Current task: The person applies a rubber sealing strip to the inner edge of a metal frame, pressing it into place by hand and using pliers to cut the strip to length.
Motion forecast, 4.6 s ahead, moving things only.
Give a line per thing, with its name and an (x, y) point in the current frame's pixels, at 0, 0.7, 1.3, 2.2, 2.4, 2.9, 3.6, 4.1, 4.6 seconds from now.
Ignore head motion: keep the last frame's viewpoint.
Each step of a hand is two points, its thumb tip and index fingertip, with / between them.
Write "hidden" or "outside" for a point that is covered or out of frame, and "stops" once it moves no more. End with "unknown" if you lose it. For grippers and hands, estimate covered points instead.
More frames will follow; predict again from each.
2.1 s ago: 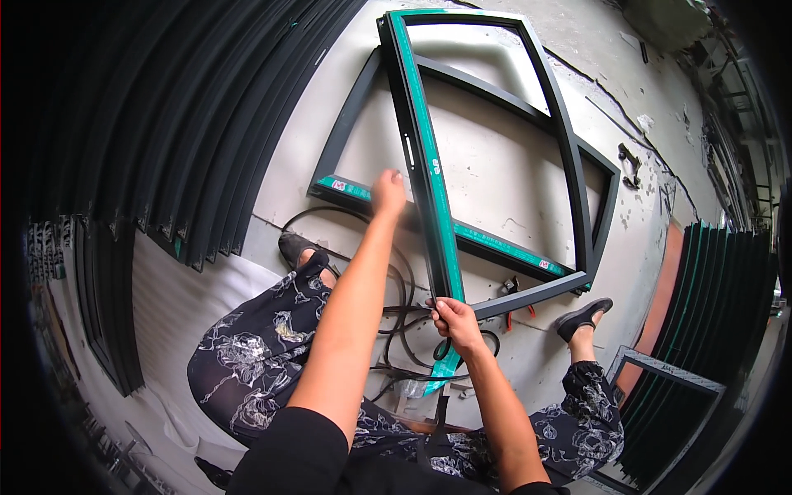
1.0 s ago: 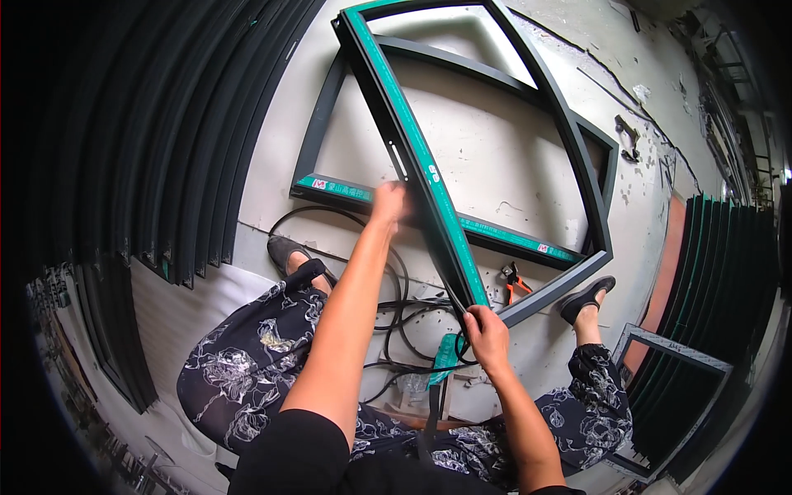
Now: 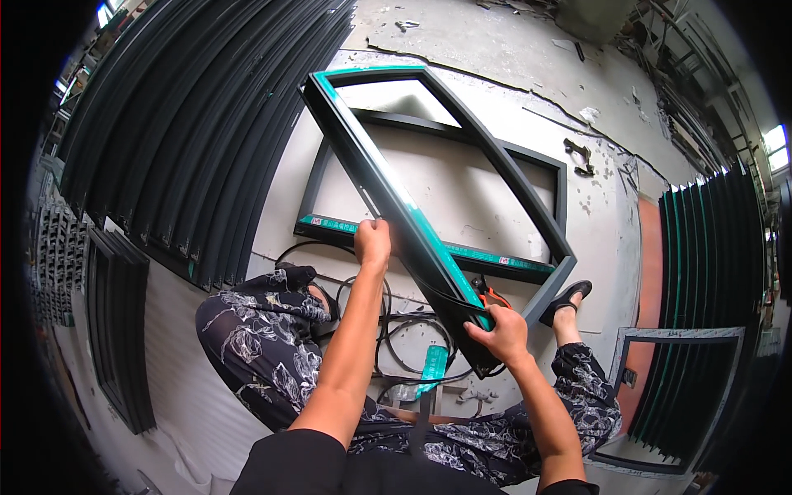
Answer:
dark metal window frame with green tape: (396, 213) (477, 232) (557, 235) (649, 244) (650, 254) (607, 246) (598, 246) (596, 243) (594, 253)
black rubber sealing strip: (411, 334) (438, 364) (466, 375) (506, 379) (509, 373) (515, 378) (503, 381) stops
left hand: (379, 221)/(381, 230) (449, 210)/(451, 213) (515, 176)/(510, 185) (614, 208)/(637, 194) (629, 215)/(650, 203) (570, 213)/(584, 199) (567, 235)/(588, 225) (570, 230)/(582, 220) (576, 247)/(588, 238)
right hand: (468, 327)/(488, 320) (515, 384)/(515, 373) (579, 372)/(584, 353) (642, 378)/(647, 371) (632, 379)/(643, 373) (601, 393)/(617, 388) (640, 406)/(651, 399) (636, 405)/(641, 397) (633, 400)/(632, 395)

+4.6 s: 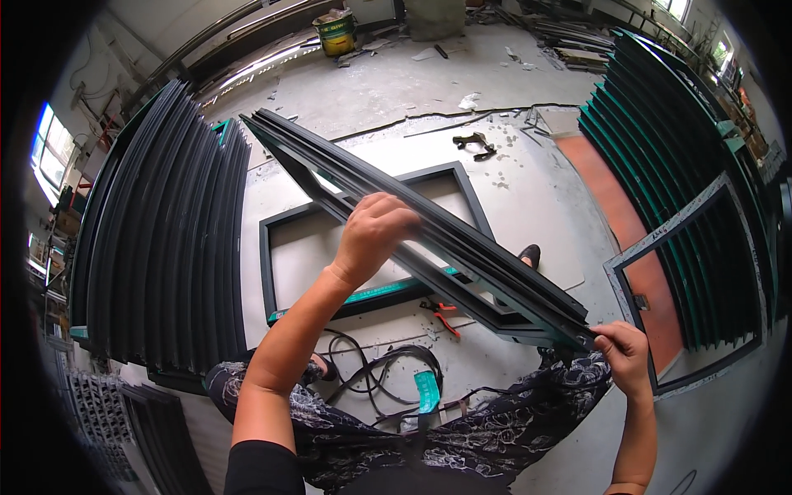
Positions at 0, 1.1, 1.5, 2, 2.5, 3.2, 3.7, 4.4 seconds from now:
dark metal window frame with green tape: (427, 230) (434, 237) (438, 230) (444, 230) (449, 234) (445, 241) (451, 237) (459, 242)
black rubber sealing strip: (394, 369) (405, 369) (411, 369) (421, 369) (427, 371) (434, 373) (443, 369) (456, 375)
left hand: (414, 234)/(414, 222) (432, 250)/(433, 237) (462, 270)/(470, 249) (467, 268)/(468, 255) (462, 266)/(463, 253) (496, 293)/(500, 276) (495, 290)/(498, 277) (524, 305)/(529, 293)

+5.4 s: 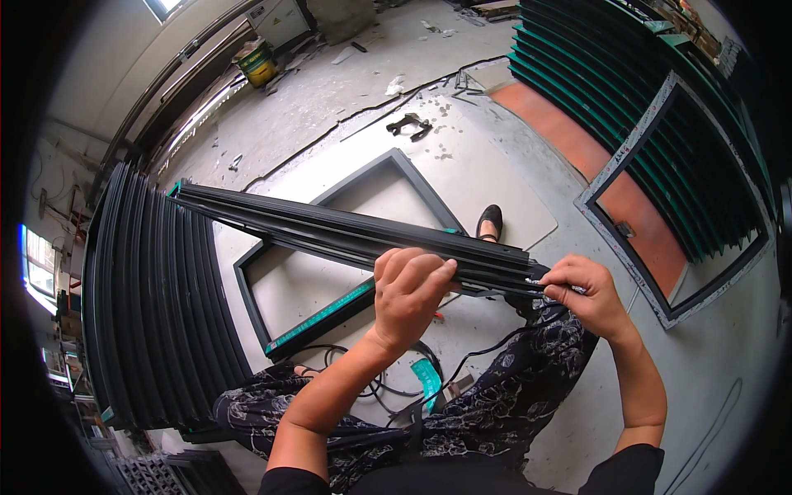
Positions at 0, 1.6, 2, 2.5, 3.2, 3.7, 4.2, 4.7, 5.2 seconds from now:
dark metal window frame with green tape: (365, 236) (328, 218) (326, 218) (335, 215) (328, 219) (300, 238) (231, 294) (250, 311) (304, 294)
black rubber sealing strip: (402, 369) (351, 370) (351, 368) (350, 371) (369, 370) (364, 394) (366, 362) (366, 362) (405, 390)
left hand: (456, 284)/(457, 268) (318, 224)/(307, 215) (315, 226)/(304, 214) (337, 231)/(326, 220) (267, 206)/(254, 194) (332, 236)/(326, 238) (231, 334)/(262, 319) (257, 331)/(277, 315) (364, 355)/(375, 352)
right hand: (551, 293)/(548, 285) (543, 279)/(549, 266) (542, 280)/(549, 266) (543, 278)/(552, 265) (469, 289)/(474, 280) (410, 358)/(416, 347) (339, 392)/(335, 395) (340, 354)/(357, 351) (383, 334)/(396, 334)

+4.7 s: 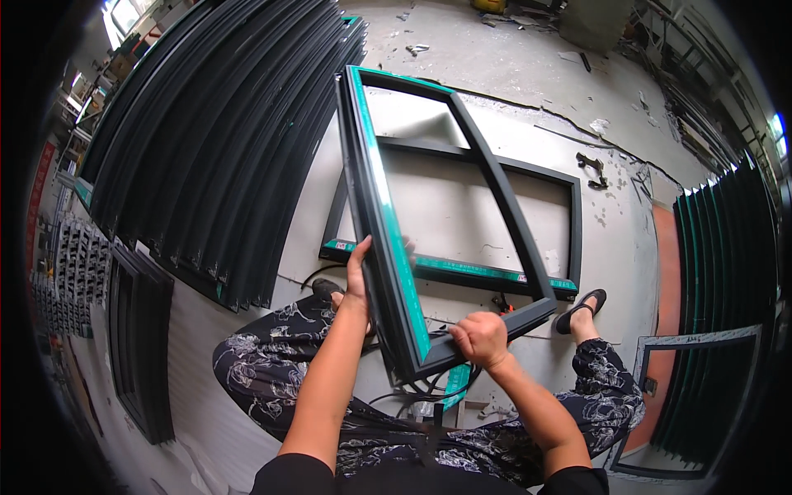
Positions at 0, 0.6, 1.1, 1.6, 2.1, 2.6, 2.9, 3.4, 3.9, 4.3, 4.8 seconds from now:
dark metal window frame with green tape: (377, 210) (401, 218) (399, 185) (400, 194) (401, 199) stops
black rubber sealing strip: (427, 390) (419, 372) (432, 354) (432, 354) (434, 359) (434, 359) (432, 355) (433, 357) (431, 358) (432, 353) (435, 352)
left hand: (366, 236)/(401, 237) (412, 316)/(420, 320) (401, 310)/(409, 318) (401, 285)/(411, 290) (411, 286)/(414, 293) (407, 275)/(411, 283) (411, 289)/(408, 295) (412, 294)/(414, 299) (413, 311)/(418, 320) (428, 347)/(434, 351) (423, 343)/(427, 348)
right hand: (449, 329)/(464, 336) (459, 319)/(470, 328) (445, 282)/(457, 293) (462, 295)/(472, 304) (462, 298)/(472, 307) (463, 298)/(472, 307) (463, 298)/(472, 307) (462, 298)/(471, 307) (464, 299)/(473, 308) (472, 291)/(477, 293) (513, 333)/(524, 315)

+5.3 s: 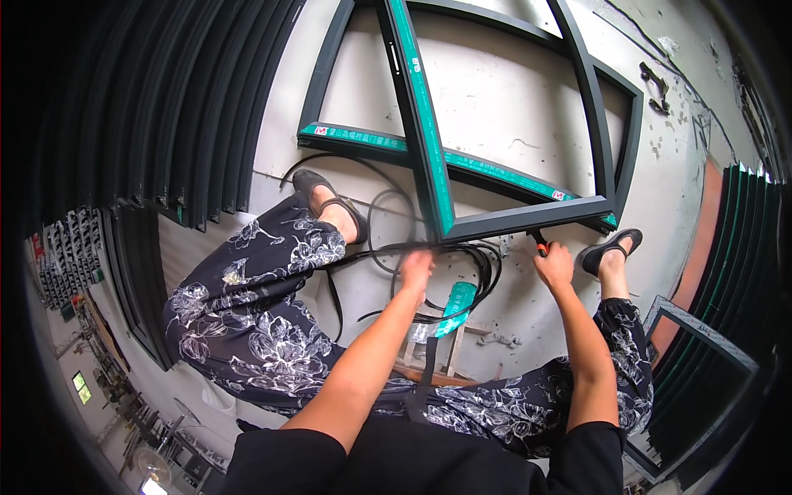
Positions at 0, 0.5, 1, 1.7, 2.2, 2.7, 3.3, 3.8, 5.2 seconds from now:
black rubber sealing strip: (439, 257) (427, 257) (422, 254) (430, 255) (437, 256) (433, 258) stops
orange-handled pliers: (541, 246) (445, 264) (444, 265) (450, 263) (546, 254) stops
left hand: (428, 252)/(433, 256) (423, 251)/(423, 254) (425, 252)/(423, 252) (427, 255)/(424, 255) (431, 259)/(434, 259) (430, 241)/(427, 246) (421, 201)/(423, 202) (421, 202)/(424, 210) (423, 225)/(426, 229)
right hand: (538, 261)/(548, 252) (458, 284)/(452, 265) (461, 285)/(453, 264) (462, 280)/(459, 266) (524, 274)/(535, 257) (437, 274)/(442, 266) (435, 263)/(428, 264) (437, 261)/(436, 260) (437, 254)/(435, 257)

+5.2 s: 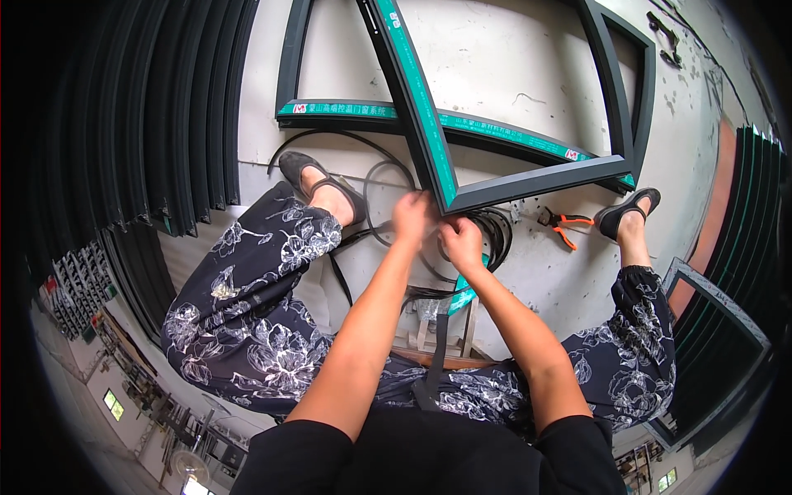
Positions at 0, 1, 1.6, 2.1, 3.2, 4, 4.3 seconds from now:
left hand: (425, 194)/(429, 197) (422, 190)/(429, 193) (420, 175)/(427, 179) (414, 162)/(423, 169) (422, 186)/(414, 188) stops
right hand: (443, 225)/(441, 227) (445, 223)/(448, 220) (442, 222)/(445, 219) (444, 223)/(445, 220) (440, 223)/(445, 219) (459, 223)/(461, 221) (455, 224)/(459, 222)

